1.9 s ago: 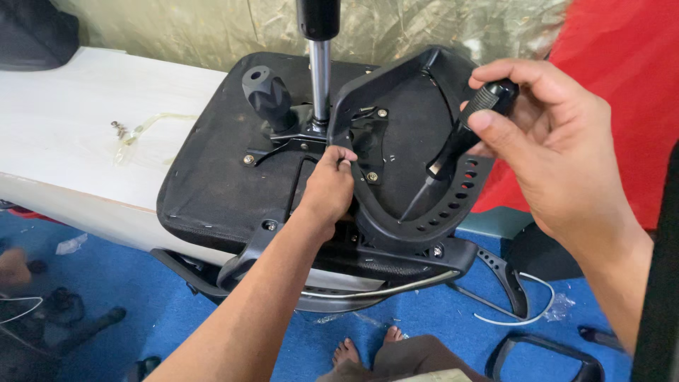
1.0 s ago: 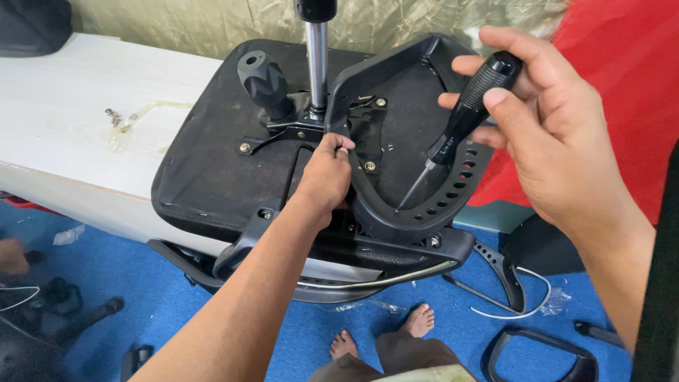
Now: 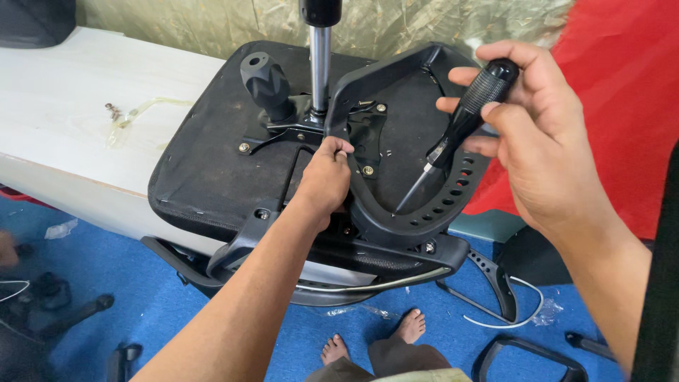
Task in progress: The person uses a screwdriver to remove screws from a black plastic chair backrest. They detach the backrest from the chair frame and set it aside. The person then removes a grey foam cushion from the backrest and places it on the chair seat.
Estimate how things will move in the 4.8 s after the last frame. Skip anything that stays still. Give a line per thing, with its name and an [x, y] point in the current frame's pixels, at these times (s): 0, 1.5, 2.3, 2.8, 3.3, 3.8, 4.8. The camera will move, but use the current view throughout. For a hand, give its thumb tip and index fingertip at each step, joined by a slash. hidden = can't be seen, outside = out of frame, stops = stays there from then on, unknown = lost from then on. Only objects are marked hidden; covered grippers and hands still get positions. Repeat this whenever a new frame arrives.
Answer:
black-handled screwdriver: [458, 127] [452, 127] [461, 134] [521, 148] [434, 206] [416, 193] [416, 193]
left hand: [341, 152]/[353, 150] [342, 154]/[352, 152] [350, 161]/[306, 149] [365, 175]/[380, 194] [357, 170]/[368, 183] [360, 171]/[375, 188] [362, 170]/[376, 188]
right hand: [487, 109]/[485, 57] [489, 102]/[491, 55] [490, 107]/[492, 49] [500, 91]/[498, 41] [413, 242]/[407, 207] [394, 212]/[398, 207] [406, 212]/[397, 206]

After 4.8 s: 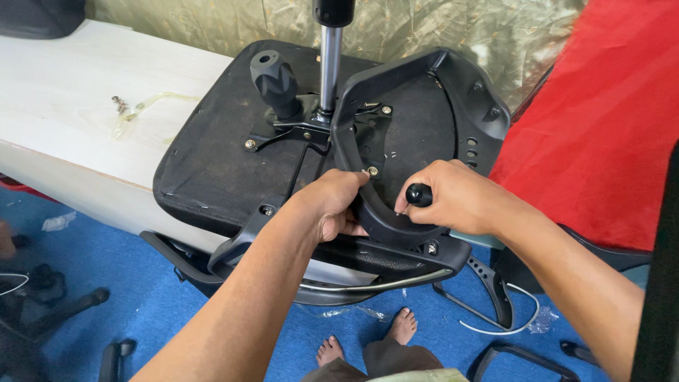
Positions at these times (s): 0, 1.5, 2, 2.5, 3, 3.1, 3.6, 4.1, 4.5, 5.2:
black-handled screwdriver: [420, 195] [484, 123] [475, 139] [464, 139] [464, 133] [459, 139] [453, 133] [477, 113] [419, 187] [399, 197]
right hand: [410, 214]/[400, 207] [505, 94]/[518, 43] [498, 115]/[514, 73] [463, 109]/[476, 57] [498, 117]/[495, 58] [464, 120]/[482, 43] [473, 116]/[482, 49] [449, 136]/[441, 122] [409, 213]/[408, 204] [405, 216]/[412, 211]

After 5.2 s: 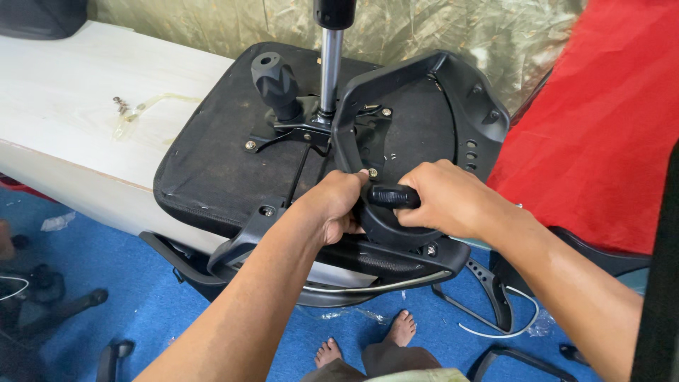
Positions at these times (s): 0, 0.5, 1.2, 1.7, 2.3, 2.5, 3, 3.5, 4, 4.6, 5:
right hand: [405, 217]/[412, 212] [408, 215]/[410, 207] [398, 214]/[418, 207] [404, 218]/[405, 208] [403, 215]/[399, 210] [397, 218]/[403, 214] [396, 216]/[402, 206] [401, 220]/[399, 208] [395, 219]/[396, 214] [399, 223]/[396, 217] [393, 221]/[390, 213]

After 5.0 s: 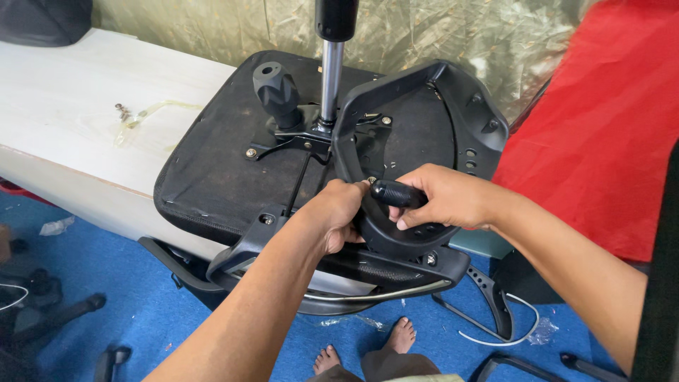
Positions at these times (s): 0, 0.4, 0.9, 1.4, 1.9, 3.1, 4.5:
black-handled screwdriver: [403, 195] [400, 200] [399, 191] [393, 155] [470, 148] [500, 178] [422, 111]
left hand: [367, 180]/[381, 197] [368, 179]/[378, 199] [370, 179]/[384, 197] [373, 179]/[380, 196] [373, 177]/[381, 194] [356, 186]/[343, 181] [360, 183]/[347, 161]
right hand: [394, 229]/[391, 221] [401, 228]/[402, 216] [406, 220]/[406, 216] [398, 175]/[401, 165] [461, 175]/[463, 165] [476, 183]/[468, 160] [425, 116]/[456, 37]

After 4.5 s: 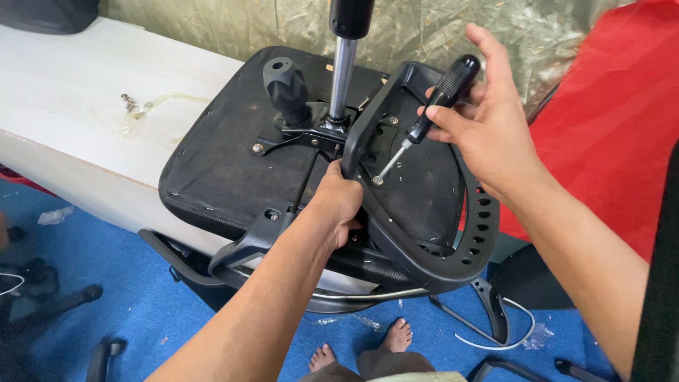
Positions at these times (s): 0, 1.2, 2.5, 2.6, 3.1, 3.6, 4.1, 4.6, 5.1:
black-handled screwdriver: [433, 111] [392, 108] [395, 108] [396, 110] [396, 110] [398, 106] [398, 109] [394, 108] [394, 113]
left hand: [366, 182]/[352, 159] [359, 187]/[355, 163] [361, 186]/[352, 164] [358, 189]/[351, 165] [359, 188]/[352, 164] [359, 189]/[361, 189] stops
right hand: [436, 117]/[470, 39] [404, 88]/[393, 48] [410, 82]/[397, 50] [400, 80]/[396, 50] [402, 81]/[398, 50] [414, 79]/[409, 47] [406, 77]/[397, 51] [399, 76]/[394, 44] [392, 80]/[391, 51]

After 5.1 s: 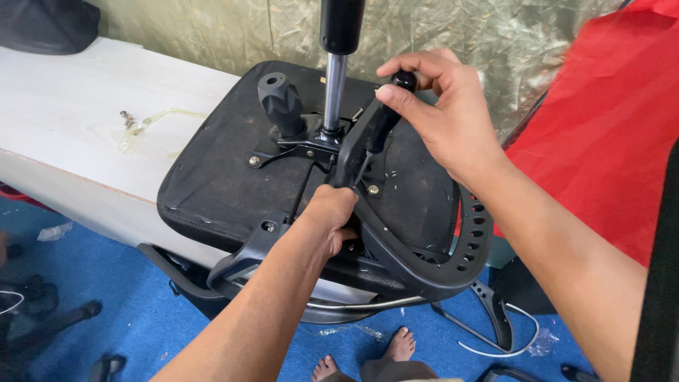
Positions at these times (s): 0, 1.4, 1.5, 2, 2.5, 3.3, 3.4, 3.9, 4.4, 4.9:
right hand: [381, 92]/[378, 65] [397, 93]/[391, 50] [397, 90]/[385, 56] [392, 92]/[388, 52] [386, 91]/[380, 67] [394, 96]/[390, 53] [403, 97]/[390, 60] [400, 95]/[387, 61] [383, 106]/[380, 72] [404, 127]/[399, 86]

